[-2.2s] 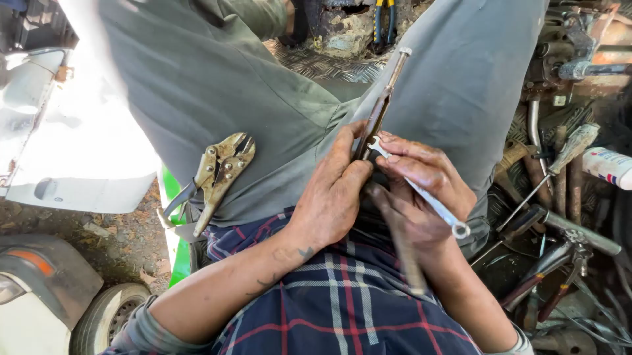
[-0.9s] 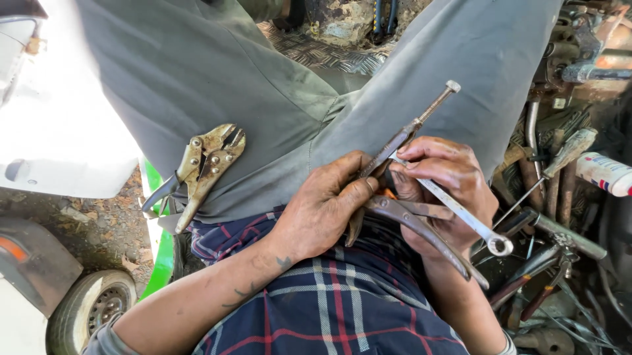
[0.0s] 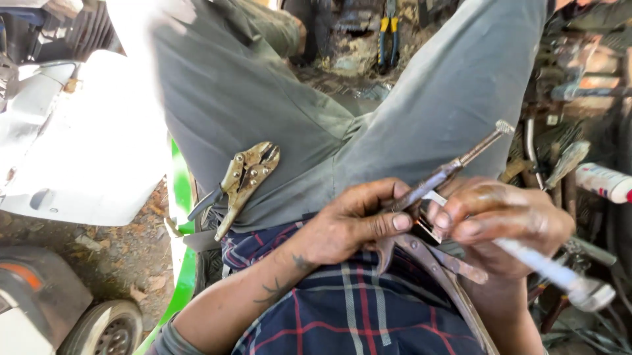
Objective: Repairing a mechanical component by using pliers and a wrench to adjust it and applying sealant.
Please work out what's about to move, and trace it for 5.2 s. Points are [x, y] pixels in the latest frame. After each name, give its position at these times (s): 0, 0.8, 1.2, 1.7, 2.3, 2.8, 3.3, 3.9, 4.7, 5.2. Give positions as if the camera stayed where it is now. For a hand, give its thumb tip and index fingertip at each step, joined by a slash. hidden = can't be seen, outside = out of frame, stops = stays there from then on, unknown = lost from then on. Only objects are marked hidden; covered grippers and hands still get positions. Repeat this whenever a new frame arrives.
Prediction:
rusty brown locking pliers: [405, 219] [379, 199] [406, 218] [389, 210] [387, 201] [374, 214] [368, 222] [378, 217] [378, 226] [352, 242]
small silver combination wrench: [513, 248] [434, 170] [422, 174] stops
left hand: [406, 223]/[412, 218] [382, 201]/[384, 183] [394, 235]/[406, 202] [390, 211]/[399, 170] [387, 189]/[390, 170] [383, 173]/[371, 185] [375, 163]/[379, 184] [385, 171]/[391, 189] [383, 165]/[393, 184] [354, 120]/[373, 147]
right hand: [464, 233]/[465, 238] [435, 206]/[445, 176] [432, 237]/[424, 211] [409, 239]/[410, 221] [416, 218]/[414, 204] [393, 226]/[406, 183] [352, 253]/[407, 219] [372, 269]/[410, 215] [375, 275]/[415, 223] [358, 291]/[383, 228]

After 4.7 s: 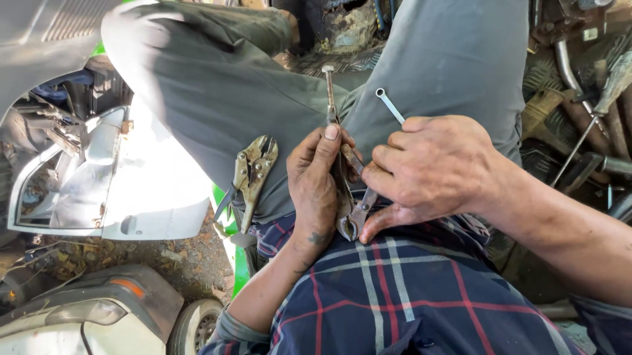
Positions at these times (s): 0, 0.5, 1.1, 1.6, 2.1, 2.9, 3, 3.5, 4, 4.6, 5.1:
rusty brown locking pliers: [349, 192] [328, 217] [333, 204] [317, 207] [338, 163] [342, 160] [335, 155] [348, 128] [481, 83] [545, 82] [568, 92]
left hand: [329, 129]/[350, 144] [280, 96]/[311, 115] [307, 86]/[322, 95] [328, 87]/[346, 94] [343, 181]/[363, 122] [327, 154]/[352, 131] [317, 146]/[336, 127] [350, 117]/[374, 74] [482, 117]/[521, 55] [502, 100]/[506, 78] [524, 102]/[518, 98]
right hand: [363, 242]/[390, 176] [356, 260]/[362, 190] [353, 250]/[367, 173] [332, 248]/[351, 181] [365, 171]/[381, 148] [399, 103]/[398, 64] [402, 126]/[411, 111] outside outside outside outside

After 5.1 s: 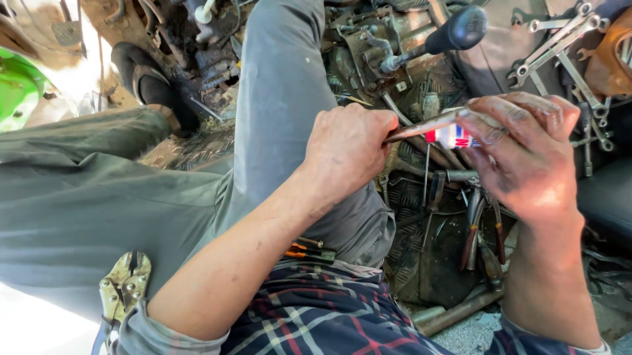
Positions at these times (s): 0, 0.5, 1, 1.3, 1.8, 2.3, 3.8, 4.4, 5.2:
rusty brown locking pliers: [410, 130] [419, 129] [423, 131] [428, 132] [428, 129] [432, 127] [437, 119] [440, 138] [448, 139]
white bottle with red cap: [457, 134] [460, 126] [470, 128] [478, 124] [469, 127] [496, 121] [418, 231] [406, 243] [406, 243]
left hand: [384, 143]/[380, 141] [390, 141]/[389, 136] [389, 140]/[393, 139] [392, 139]/[396, 140] [400, 138]/[401, 133] [400, 133]/[404, 134] [418, 135]/[413, 117] [418, 145]/[429, 136] [442, 158]/[451, 131]
right hand: [463, 144]/[457, 117] [483, 133]/[474, 105] [489, 130]/[492, 112] [515, 120]/[522, 90] [489, 123]/[489, 110] [527, 136]/[515, 103] [416, 246]/[420, 222] [519, 159]/[522, 142] [529, 131]/[546, 125]

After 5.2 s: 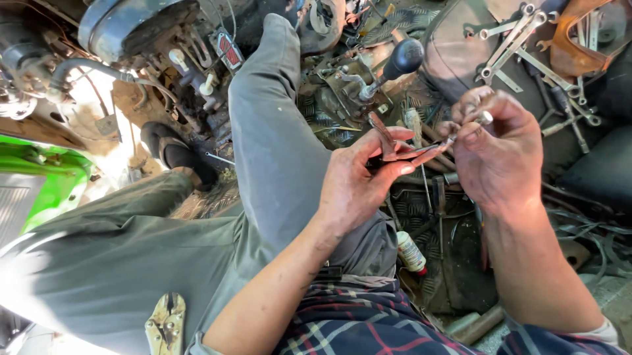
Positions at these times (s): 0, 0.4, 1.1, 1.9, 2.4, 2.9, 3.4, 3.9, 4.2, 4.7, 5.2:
rusty brown locking pliers: [405, 154] [406, 156] [407, 159] [417, 165] [419, 172] [424, 171] [409, 140] [389, 137] [390, 136] [346, 106] [260, 154]
left hand: [407, 170]/[407, 146] [415, 177]/[400, 112] [417, 180]/[395, 111] [422, 184]/[403, 112] [424, 187]/[410, 120] [425, 191]/[415, 120] [396, 151]/[398, 103] [385, 177]/[375, 114] [376, 157]/[319, 92] [315, 128]/[268, 75] [238, 146]/[203, 118]
right hand: [466, 135]/[481, 127] [453, 139]/[464, 128] [473, 152]/[487, 125] [478, 150]/[521, 47] [465, 144]/[477, 61] [442, 135]/[460, 85] [473, 129]/[455, 120] [449, 102]/[460, 101] [454, 106]/[462, 108] [450, 104]/[449, 153] [332, 189]/[336, 182]

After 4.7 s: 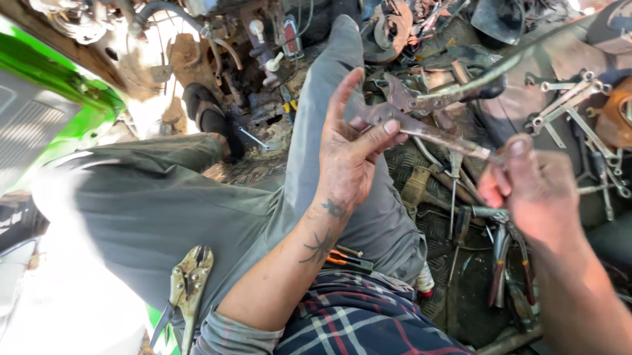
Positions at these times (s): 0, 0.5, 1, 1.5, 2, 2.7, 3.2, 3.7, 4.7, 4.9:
rusty brown locking pliers: [420, 118] [332, 139] [260, 141] [265, 140] [256, 139] [230, 152] [228, 152] [225, 160] [211, 162] [205, 159]
left hand: [389, 129]/[357, 73] [322, 123]/[296, 92] [270, 135]/[239, 87] [293, 143]/[238, 82] [282, 140]/[235, 80] [267, 158]/[222, 111] [262, 166]/[231, 118] [266, 186]/[233, 135] [214, 160]/[211, 136] [195, 162]/[200, 143]
right hand: [519, 140]/[502, 186] [384, 190]/[391, 184] [342, 179]/[356, 159] [344, 165]/[348, 162] [351, 147]/[359, 174] [336, 162]/[337, 183] [328, 175]/[318, 158] [329, 177]/[324, 216] [317, 177]/[321, 200] [311, 191]/[314, 175]

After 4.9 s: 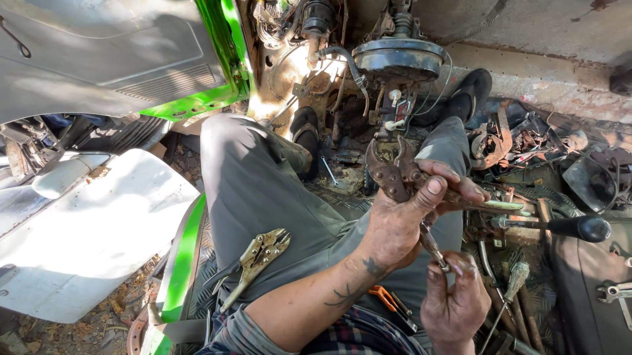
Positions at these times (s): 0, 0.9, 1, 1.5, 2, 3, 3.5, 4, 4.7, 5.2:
rusty brown locking pliers: [403, 183] [400, 183] [402, 188] [393, 185] [413, 193] [405, 190] [405, 183] [415, 197] [289, 219] hidden
brass-toned locking pliers with blue lever: [257, 259] [257, 259] [257, 259] [257, 259] [257, 259] [257, 259] [257, 259] [257, 259] [257, 259] [290, 250]
orange and black utility knife: [393, 307] [393, 307] [393, 307] [393, 307] [393, 307] [393, 307] [393, 307] [393, 307] [404, 315] [411, 331]
left hand: [437, 187]/[450, 180] [423, 182]/[441, 171] [443, 201]/[446, 175] [436, 184]/[424, 184] [443, 190]/[468, 179] [445, 188]/[443, 191] [439, 192]/[450, 188] [461, 226]/[454, 171] [306, 227]/[300, 207] [296, 270]/[284, 237]
right hand: [430, 264]/[441, 256] [438, 261]/[428, 258] [460, 250]/[441, 268] [464, 254]/[437, 264] [454, 255]/[471, 245] [455, 248]/[437, 287] [424, 269]/[431, 259] [462, 264]/[443, 278] [402, 335]/[403, 304] outside/[421, 327]

